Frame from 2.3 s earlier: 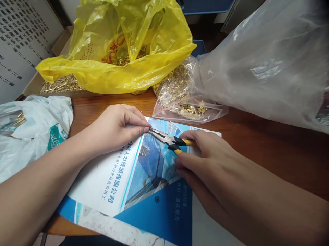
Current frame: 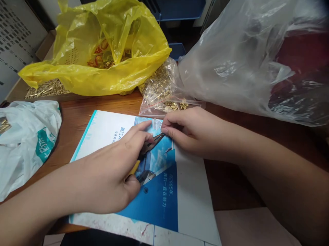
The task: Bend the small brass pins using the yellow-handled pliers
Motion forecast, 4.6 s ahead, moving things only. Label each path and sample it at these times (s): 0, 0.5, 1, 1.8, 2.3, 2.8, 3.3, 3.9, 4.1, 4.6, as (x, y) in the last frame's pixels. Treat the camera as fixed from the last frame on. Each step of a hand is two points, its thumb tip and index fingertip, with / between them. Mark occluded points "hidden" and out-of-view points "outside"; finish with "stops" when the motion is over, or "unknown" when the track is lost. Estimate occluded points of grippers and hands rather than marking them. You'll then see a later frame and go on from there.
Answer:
left hand: (132, 174)/(156, 150) (143, 162)/(164, 130) unknown
right hand: (165, 130)/(168, 137) (167, 129)/(174, 136) (165, 128)/(169, 134) (164, 129)/(169, 133) (164, 128)/(168, 132) (163, 129)/(167, 133) (164, 129)/(169, 135) (166, 132)/(180, 138) (167, 134)/(178, 139) (168, 134)/(182, 134)

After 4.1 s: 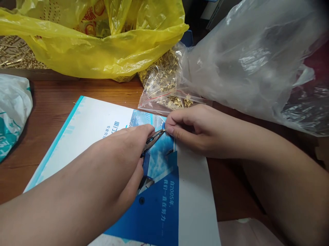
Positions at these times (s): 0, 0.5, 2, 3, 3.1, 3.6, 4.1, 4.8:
left hand: (144, 153)/(154, 144) (140, 156)/(157, 132) (143, 158)/(155, 145) (143, 152)/(155, 142) (145, 150)/(157, 147) (144, 150)/(157, 141) (142, 154)/(155, 137) (142, 160)/(156, 137)
right hand: (169, 132)/(182, 139) (170, 133)/(189, 134) (167, 132)/(187, 134) (169, 135)/(190, 134) (168, 135)/(189, 136) (169, 134)/(188, 135) (165, 136)/(187, 134) (163, 135)/(184, 139)

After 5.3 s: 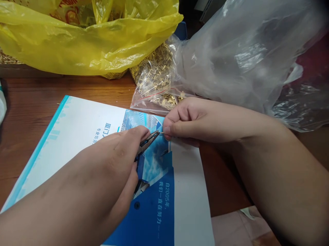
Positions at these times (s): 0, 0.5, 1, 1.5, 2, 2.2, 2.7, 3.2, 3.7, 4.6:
yellow-handled pliers: (142, 146) (143, 146) (142, 147) (142, 147) (144, 146) (149, 142) (150, 141) (152, 139) (147, 144) (145, 147)
left hand: (135, 157)/(151, 137) (135, 160)/(150, 135) (136, 155)/(149, 139) (137, 157)/(151, 143) (135, 160)/(148, 147) (130, 167)/(149, 152) (123, 173)/(150, 140) (127, 173)/(148, 142) (133, 166)/(149, 143) (131, 168)/(148, 143)
right hand: (162, 137)/(185, 141) (159, 137)/(183, 140) (161, 137)/(181, 138) (163, 138)/(183, 136) (162, 138)/(182, 137) (160, 138)/(182, 138) (158, 138)/(180, 138) (158, 137)/(180, 141) (161, 139)/(181, 145) (161, 141)/(179, 146)

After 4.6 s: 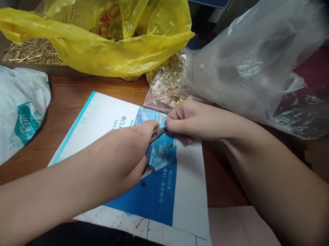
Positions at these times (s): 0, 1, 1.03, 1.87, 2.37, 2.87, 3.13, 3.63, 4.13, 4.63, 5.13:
yellow-handled pliers: (153, 138) (145, 143) stops
small brass pin: (166, 128) (161, 119) (160, 120) (138, 113) hidden hidden hidden hidden hidden (148, 121) (152, 122)
tiny brass fitting: hidden hidden hidden hidden hidden hidden hidden hidden hidden outside (159, 120)
left hand: (141, 151)/(156, 134) (167, 126)/(168, 122) (168, 125)/(168, 122) (142, 99)/(139, 112) (167, 120)/(154, 118) (155, 124)/(155, 115) (161, 123)/(155, 117) (141, 106)/(139, 113) (149, 125)/(149, 133) (146, 124)/(143, 131) (150, 125)/(146, 134)
right hand: (168, 134)/(183, 138) (161, 122)/(159, 135) (161, 122)/(158, 135) (183, 92)/(183, 109) (183, 100)/(178, 102) (303, 44)/(271, 66) (247, 36)/(221, 48) (120, 45)/(113, 39) (120, 51)/(116, 31) outside (157, 121)/(150, 121)

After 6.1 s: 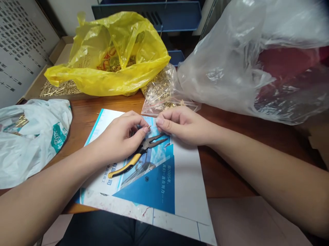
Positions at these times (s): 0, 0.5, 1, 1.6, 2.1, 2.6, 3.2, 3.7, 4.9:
small brass pin: (149, 127) (151, 128) (151, 129) (151, 128) (151, 131) (151, 136) (151, 135) (151, 130) (151, 129)
tiny brass fitting: (155, 122) (154, 127) (153, 128) (154, 128) (154, 131) (154, 136) (153, 135) (153, 130) (155, 129)
left hand: (148, 129)/(147, 134) (149, 131)/(149, 136) (149, 131)/(148, 138) (149, 130)/(149, 137) (148, 133)/(144, 142) (145, 135)/(144, 145) (145, 135)/(146, 143) (149, 131)/(146, 137) (150, 130)/(145, 136)
right hand: (152, 122)/(164, 133) (153, 132)/(157, 134) (153, 132)/(157, 137) (155, 132)/(157, 137) (154, 135)/(158, 140) (157, 139)/(158, 146) (156, 138)/(156, 145) (153, 133)/(158, 139) (153, 132)/(157, 137)

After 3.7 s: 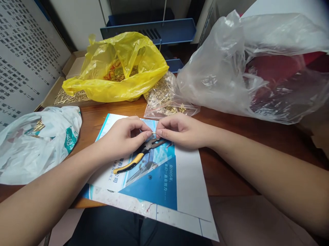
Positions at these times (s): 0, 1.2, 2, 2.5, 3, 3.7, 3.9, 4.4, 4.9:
left hand: (152, 133)/(149, 139) (153, 132)/(149, 138) (156, 131)/(156, 135) (137, 104)/(140, 119) (145, 112)/(144, 125) (100, 87)/(104, 97) (34, 58)/(46, 69) (72, 100)/(75, 101) (102, 116)/(103, 119)
right hand: (155, 136)/(161, 141) (155, 134)/(159, 139) (156, 124)/(163, 132) unknown

